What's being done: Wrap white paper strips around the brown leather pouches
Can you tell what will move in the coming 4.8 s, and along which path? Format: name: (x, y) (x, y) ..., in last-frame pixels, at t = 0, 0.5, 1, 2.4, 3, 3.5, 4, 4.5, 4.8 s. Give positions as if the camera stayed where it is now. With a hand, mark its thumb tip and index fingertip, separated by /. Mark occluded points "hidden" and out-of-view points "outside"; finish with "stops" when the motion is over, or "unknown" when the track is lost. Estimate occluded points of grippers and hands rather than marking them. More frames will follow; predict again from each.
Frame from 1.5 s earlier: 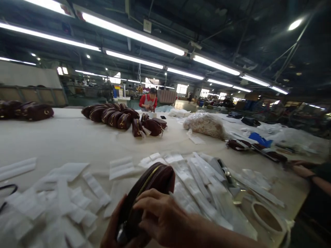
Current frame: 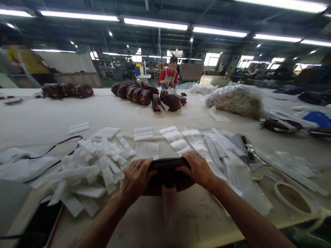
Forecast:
brown leather pouch: (167, 176) (162, 186) (160, 185) (170, 183) (166, 184) (167, 184) (172, 182) (170, 183) (168, 183)
narrow white paper strip: (126, 144) (126, 144) hidden (173, 173) (173, 174) (171, 172) (176, 175) stops
left hand: (155, 169)/(154, 160) (122, 148)/(124, 147) unknown
right hand: (176, 166)/(180, 162) (179, 177)/(181, 172) (178, 179)/(181, 172) (192, 173)/(188, 172) (191, 177)/(186, 168) (178, 181)/(174, 169) (262, 177)/(258, 167) (237, 161)/(237, 163) (195, 145)/(199, 144)

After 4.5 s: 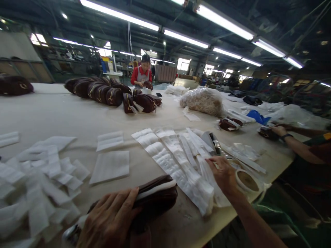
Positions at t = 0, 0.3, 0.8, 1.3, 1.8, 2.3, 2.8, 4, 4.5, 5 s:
brown leather pouch: (137, 205) (134, 206) (129, 207) (127, 216) (126, 214) (119, 215) (118, 219) (133, 208) (133, 240) (138, 216)
narrow white paper strip: (147, 193) (144, 195) (140, 195) (138, 197) (136, 199) (136, 198) (124, 201) (143, 194) (145, 187) hidden
wide white paper strip: (182, 158) (179, 153) (181, 157) (131, 190) (129, 195) (134, 196) (157, 207) (143, 203) (136, 232) (147, 200)
left hand: (134, 205)/(139, 189) (133, 208)/(137, 191) (133, 205)/(136, 189) (130, 204)/(134, 204) (128, 208)/(131, 188) (126, 202)/(107, 183) (127, 205)/(109, 181) (128, 205)/(136, 191) (124, 210)/(130, 193) (135, 188)/(133, 184)
right hand: (208, 160)/(208, 162) (171, 148)/(174, 146) (173, 141)/(175, 142) (135, 193)/(121, 195) (133, 175)/(133, 177) (132, 170)/(131, 171) (132, 214)/(122, 191) (142, 186)/(132, 184) unknown

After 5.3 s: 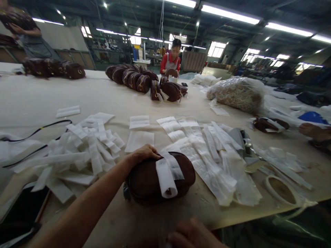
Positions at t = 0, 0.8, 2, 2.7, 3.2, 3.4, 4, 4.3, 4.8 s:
wide white paper strip: (170, 169) (164, 169) (165, 169) (164, 171) (165, 172) (165, 172) (163, 170) (165, 171) (164, 174)
right hand: (171, 231)/(178, 238) (164, 153)/(164, 159) (167, 167)/(164, 171) (173, 191)/(164, 186) (178, 200)/(170, 189) (179, 189)/(169, 187) (172, 197)/(167, 192) (171, 199)/(167, 192) (227, 140)/(226, 137)

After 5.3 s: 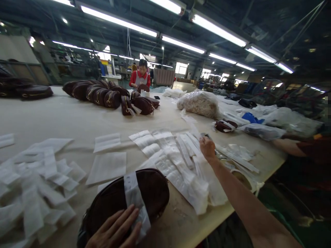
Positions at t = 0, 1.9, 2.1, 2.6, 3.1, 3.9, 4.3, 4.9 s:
brown leather pouch: (126, 205) (131, 203) (130, 203) (130, 201) stops
left hand: (128, 240)/(142, 228) (124, 244)/(138, 228) (124, 243)/(136, 229) (126, 239)/(137, 229) (125, 241)/(138, 229) (126, 246)/(140, 232) outside/(140, 242) (140, 234)/(140, 226)
right hand: (198, 139)/(198, 141) (135, 246)/outside (154, 243)/(150, 239) (152, 221)/(145, 210) (148, 224)/(140, 215) (151, 220)/(141, 224) (150, 224)/(141, 226) (150, 225)/(141, 225)

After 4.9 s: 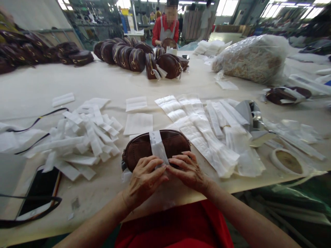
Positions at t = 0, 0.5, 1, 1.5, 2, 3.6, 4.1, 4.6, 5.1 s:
brown leather pouch: (157, 150) (156, 151) (156, 151) (155, 152) (154, 150) hidden hidden (152, 154) (149, 152)
piece of clear tape: hidden hidden hidden hidden hidden hidden (265, 144) (244, 156) (155, 149)
left hand: (166, 174)/(165, 169) (166, 172)/(167, 170) (164, 173)/(167, 170) (158, 175)/(166, 169) (152, 174)/(161, 173) unknown
right hand: (173, 171)/(166, 169) (176, 205)/(170, 192) (174, 211)/(166, 212) (171, 190)/(163, 189) (160, 155)/(160, 162) unknown

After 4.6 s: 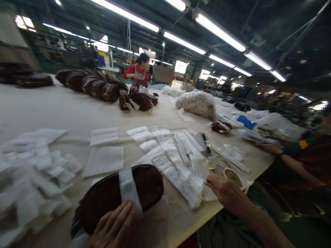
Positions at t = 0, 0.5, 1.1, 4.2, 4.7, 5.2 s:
brown leather pouch: (122, 198) (102, 199) (106, 197) hidden hidden (198, 108)
piece of clear tape: (205, 181) (126, 190) (127, 182) hidden hidden hidden
brown leather pouch: (125, 101) (125, 101) (125, 101) (123, 99) (125, 104) (135, 175)
right hand: (207, 183)/(210, 190) (134, 194)/(136, 196) (128, 188)/(126, 180) (122, 102)/(125, 100) (128, 104)/(130, 103) (157, 174)/(151, 169)

